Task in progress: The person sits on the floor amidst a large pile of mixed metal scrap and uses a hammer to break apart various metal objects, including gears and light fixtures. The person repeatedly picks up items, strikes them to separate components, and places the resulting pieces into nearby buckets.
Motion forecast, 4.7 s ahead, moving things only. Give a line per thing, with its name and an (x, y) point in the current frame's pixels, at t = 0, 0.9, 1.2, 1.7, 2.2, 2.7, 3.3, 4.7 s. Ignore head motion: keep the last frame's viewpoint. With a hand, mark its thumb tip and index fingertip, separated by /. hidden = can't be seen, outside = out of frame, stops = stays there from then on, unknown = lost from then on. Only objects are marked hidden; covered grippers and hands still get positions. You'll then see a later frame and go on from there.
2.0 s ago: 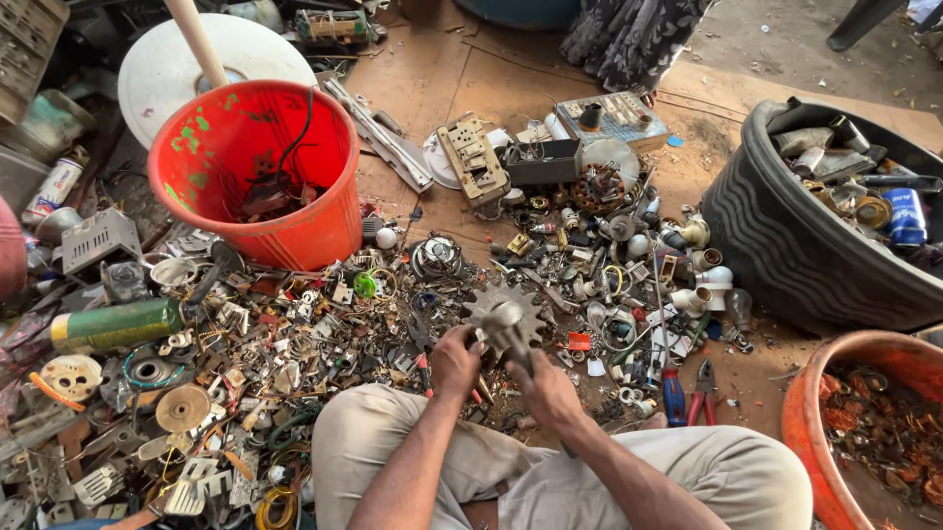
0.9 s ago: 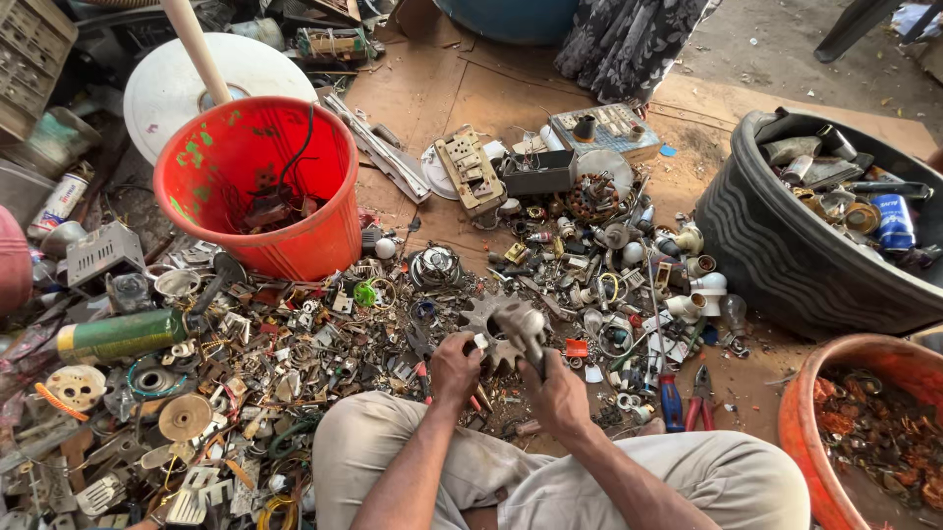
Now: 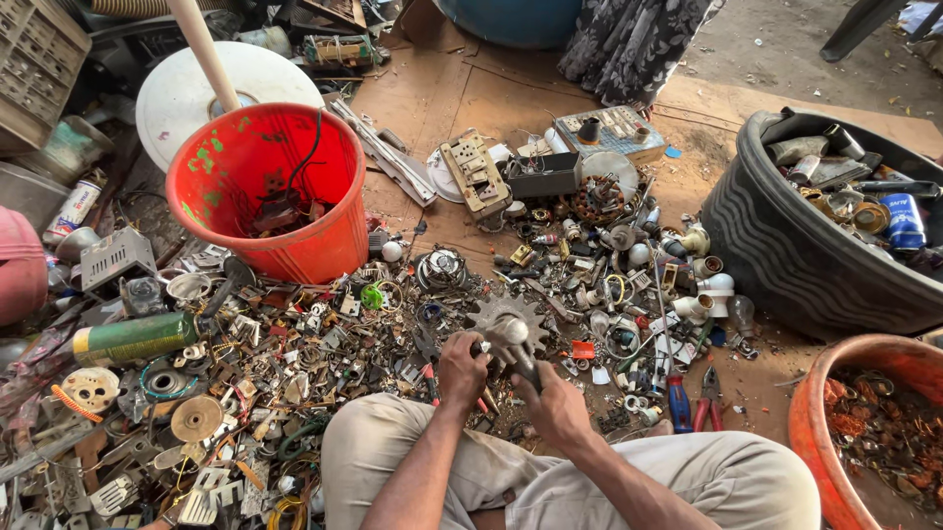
metal hammer: (525, 364) (525, 362) (528, 357) (524, 364) (535, 357) (539, 394) (542, 409) (542, 409)
small white socket piece: (483, 347) (485, 346) (484, 344) (482, 348) (484, 342) (482, 335) (524, 377) (526, 377)
left hand: (483, 356)/(478, 342) (486, 358)/(478, 335) (483, 349)/(476, 338) (481, 352)/(478, 344) (480, 348)/(475, 343) (482, 338)/(484, 325) (515, 372)/(521, 367) (516, 373)/(515, 367)
right hand: (517, 377)/(532, 380) (518, 372)/(534, 375) (523, 370)/(536, 378) (517, 378)/(531, 380) (529, 370)/(537, 382) (526, 387)/(539, 391) (533, 375)/(526, 371) (536, 374)/(531, 369)

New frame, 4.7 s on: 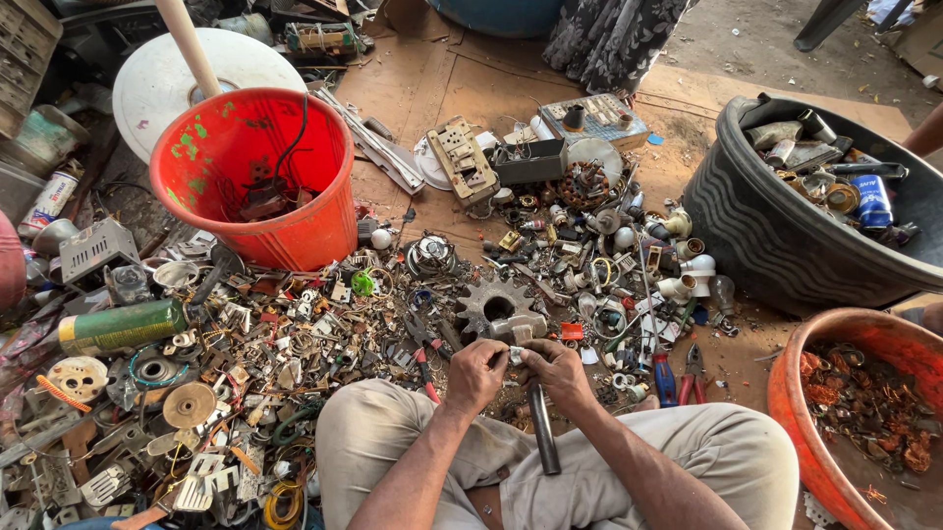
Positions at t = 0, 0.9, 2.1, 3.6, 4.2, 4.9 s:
small white socket piece: (516, 356) (528, 343) (555, 329) (596, 346) hidden hidden
left hand: (506, 352)/(504, 346) (478, 341)/(476, 345) (442, 329)/(441, 323) (470, 321)/(457, 298) (478, 314)/(466, 299) (473, 311)/(472, 310)
right hand: (525, 352)/(520, 349) (537, 340)/(532, 332) (569, 325)/(563, 321) (590, 358)/(590, 338) (583, 246)/(596, 240) (662, 268)/(661, 264)

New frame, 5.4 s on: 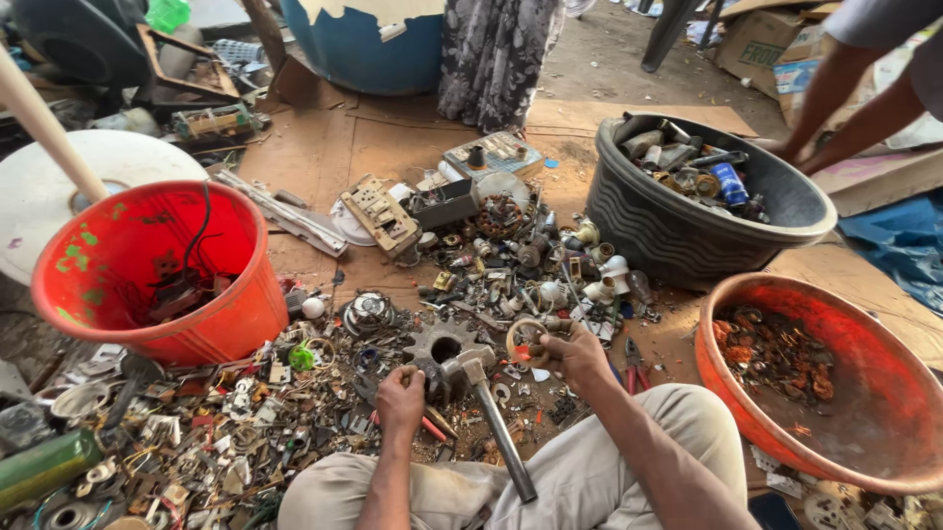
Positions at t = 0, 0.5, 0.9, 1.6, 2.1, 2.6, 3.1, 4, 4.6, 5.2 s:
wide white ring: (526, 340) (367, 418) (177, 512) stops
brownish metal ring: hidden hidden hidden (557, 245) (451, 322) (450, 329) (381, 366) (227, 524) stops
thin silver ring: hidden hidden hidden hidden hidden hidden hidden (505, 328) (471, 382) (453, 364)
left hand: (419, 372)/(417, 372) (411, 371)/(410, 370) (422, 366)/(419, 364) (432, 366)/(429, 366) (428, 358)/(433, 345) (418, 350)/(441, 348) (414, 356)/(426, 361) (445, 358)/(455, 359) (455, 381)/(464, 384) (448, 377)/(446, 370)
right hand: (548, 336)/(547, 328) (430, 402)/(423, 372) (535, 279)/(541, 274) (556, 253)/(551, 246) (477, 324)/(474, 317) (471, 332)/(473, 323) (409, 373)/(398, 366) (518, 318)/(510, 308) (494, 370)/(490, 364) (481, 395)/(472, 380)

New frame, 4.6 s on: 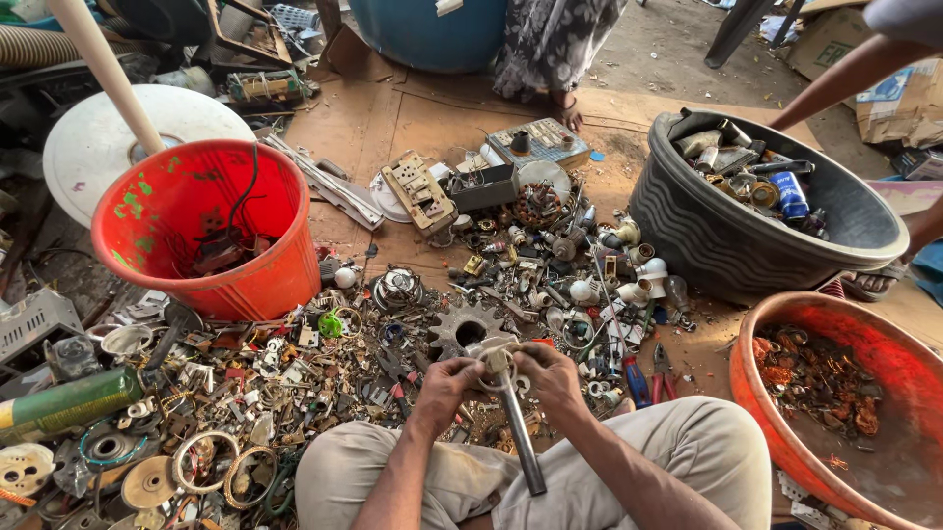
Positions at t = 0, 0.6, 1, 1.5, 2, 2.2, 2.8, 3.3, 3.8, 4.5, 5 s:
thin silver ring: (494, 370) (477, 349) (470, 347) (469, 342) (473, 347) (483, 367) (492, 392) (446, 369) stops
small dull metal ring: (501, 364) (486, 361) (494, 358) (582, 323) (654, 283) hidden hidden hidden hidden hidden hidden
left hand: (478, 366)/(486, 371) (471, 361)/(470, 355) (468, 360)/(466, 355) (462, 354)/(464, 348) (458, 350)/(468, 347) (470, 361)/(484, 362) (478, 381)/(485, 385) (432, 364)/(438, 364) (429, 365)/(433, 365) (428, 366)/(431, 366) (432, 367)/(437, 371)
right hand: (517, 359)/(514, 353) (502, 383)/(495, 367) (510, 369)/(518, 353) (599, 323)/(593, 314) (669, 270)/(656, 282) (537, 367)/(534, 351) (507, 396)/(501, 393) (499, 408)/(511, 381) (498, 411)/(514, 387) (497, 419)/(512, 402) (508, 394)/(510, 402)

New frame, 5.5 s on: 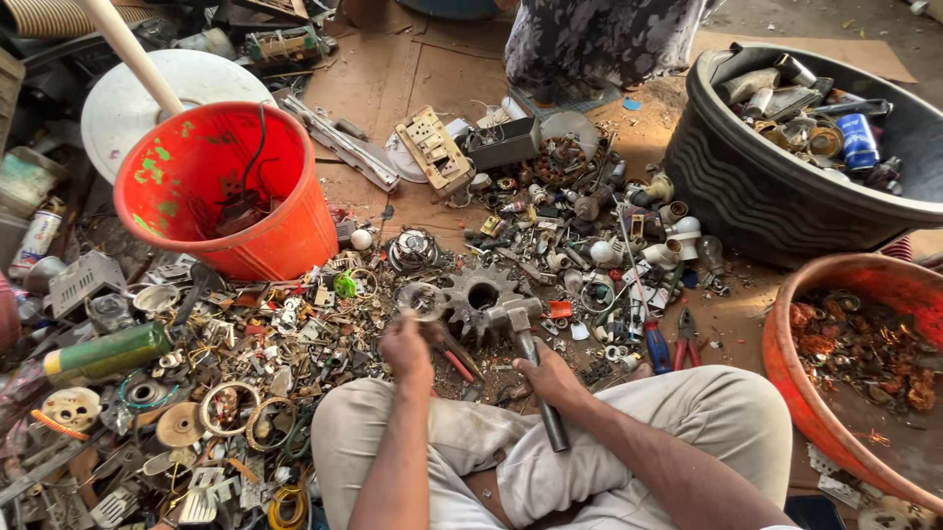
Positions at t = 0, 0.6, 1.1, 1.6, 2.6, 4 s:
thin silver ring: (421, 302) (254, 349) stops
small white tube piece: hidden hidden hidden hidden (588, 250) (470, 304)
left hand: (404, 312)/(416, 312) (406, 304)/(418, 304) (423, 296)/(434, 295) (423, 297)/(432, 299) (431, 298)/(441, 303) (467, 314)/(462, 305)
right hand: (517, 362)/(526, 349) (646, 305)/(637, 295) outside (870, 330)/(870, 321) (577, 265)/(583, 247) (534, 308)/(531, 318)

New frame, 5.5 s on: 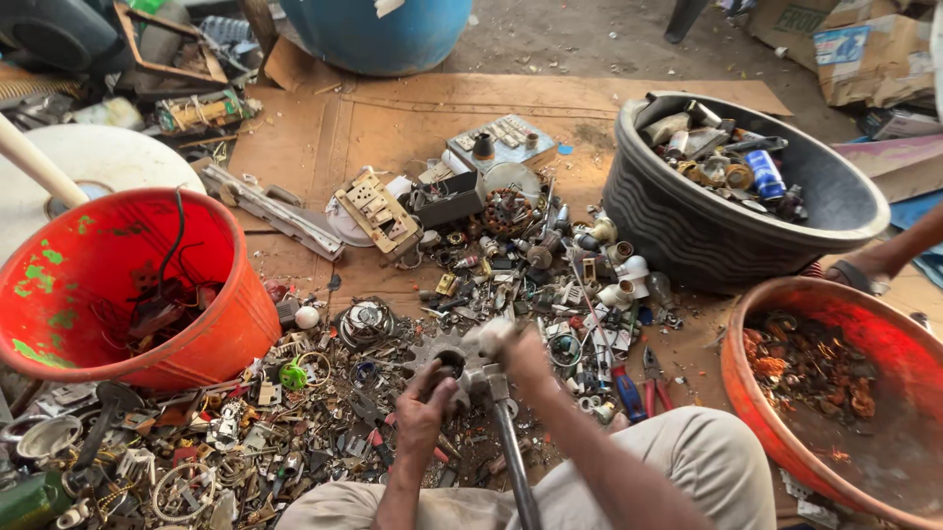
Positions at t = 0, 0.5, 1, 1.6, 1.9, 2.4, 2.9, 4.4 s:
metal hammer: (508, 439) (508, 437) (511, 440) (487, 404) (476, 406) (477, 404) (473, 408) (470, 396)
small white bulb: (491, 337) (390, 398) (424, 397) stops
left hand: (448, 382)/(441, 362) (378, 382)/(383, 383) (438, 402)/(416, 387) (429, 399)/(419, 383) (431, 394)/(420, 389) (430, 398)/(419, 385) (427, 398)/(417, 385) (424, 390)/(415, 389)
right hand: (490, 336)/(496, 332) (496, 422)/(511, 390) (487, 424)/(497, 433) (480, 418)/(484, 402) (471, 424)/(480, 394) (473, 419)/(478, 387) (469, 425)/(477, 395) (469, 409)/(476, 385)

